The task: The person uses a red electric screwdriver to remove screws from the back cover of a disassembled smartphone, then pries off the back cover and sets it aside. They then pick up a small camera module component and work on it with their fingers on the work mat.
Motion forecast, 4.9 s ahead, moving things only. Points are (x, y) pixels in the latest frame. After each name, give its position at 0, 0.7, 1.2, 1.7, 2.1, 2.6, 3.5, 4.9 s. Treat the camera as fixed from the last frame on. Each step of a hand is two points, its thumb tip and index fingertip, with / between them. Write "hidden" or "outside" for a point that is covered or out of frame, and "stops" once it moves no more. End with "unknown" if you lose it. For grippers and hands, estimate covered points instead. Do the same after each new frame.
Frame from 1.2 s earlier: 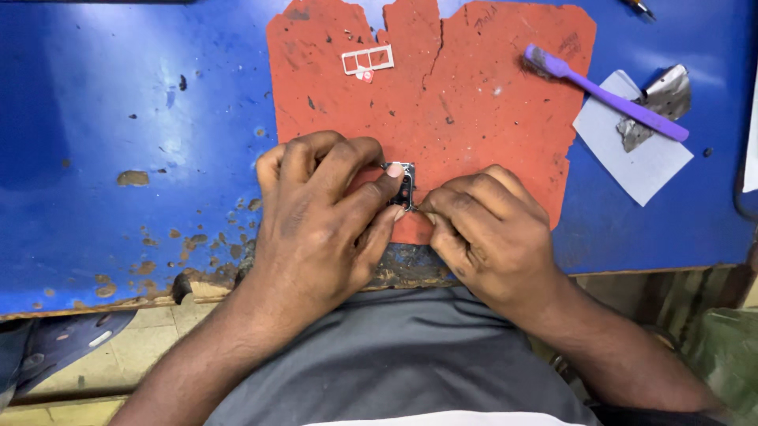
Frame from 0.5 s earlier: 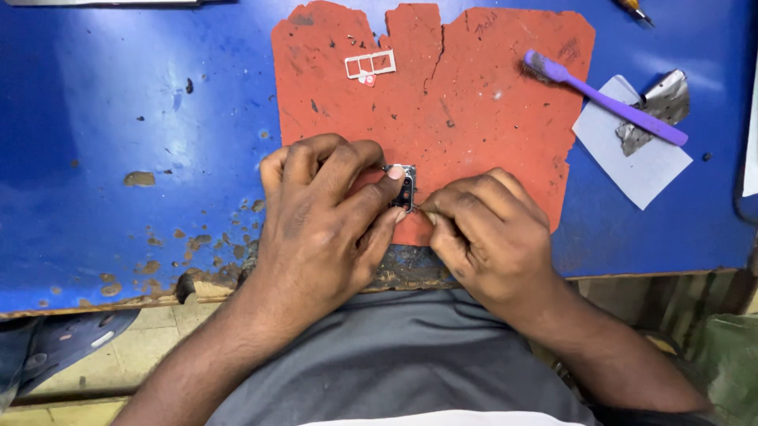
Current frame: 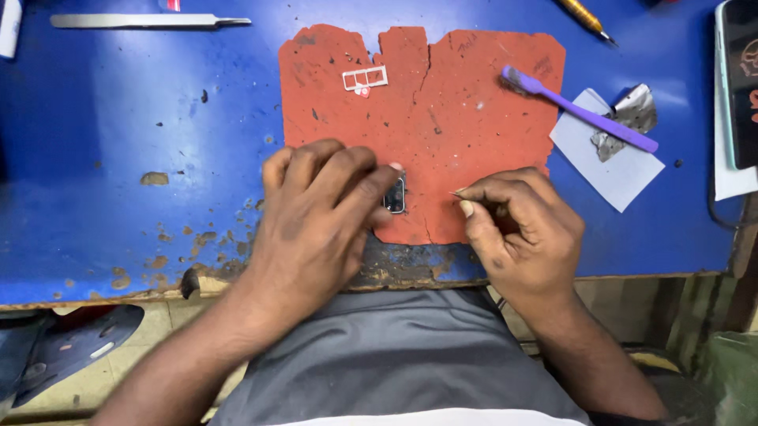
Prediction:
small black camera module cover: (394, 193) (388, 208) (383, 200) (384, 203) (384, 202) (383, 202) (381, 197) (375, 190)
thin small metal pick: (456, 194) (423, 199) (405, 205) (403, 214) (398, 218) (398, 218) (430, 183) (392, 178)
left hand: (380, 214)/(392, 176) (380, 225)/(378, 195) (375, 217)/(376, 193) (379, 217)/(368, 195) (381, 219)/(369, 196) (380, 219)/(366, 195) (352, 221)/(381, 179) (373, 214)/(366, 175)
right hand: (472, 201)/(471, 192) (444, 209)/(438, 196) (419, 212)/(417, 202) (417, 217)/(416, 208) (415, 225)/(414, 215) (415, 223)/(414, 214) (443, 193)/(444, 180) (406, 186)/(404, 176)

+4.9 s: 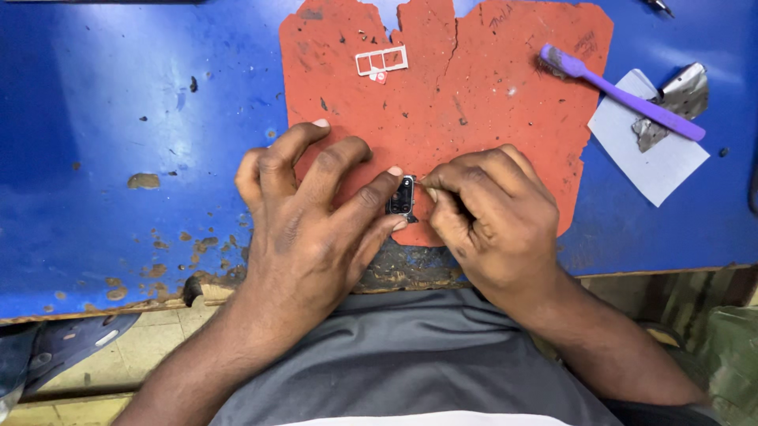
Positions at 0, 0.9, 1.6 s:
thin small metal pick: (419, 183) (422, 205) (420, 211)
right hand: (434, 192)/(434, 183) (437, 206)/(436, 196) (434, 215)/(434, 204)

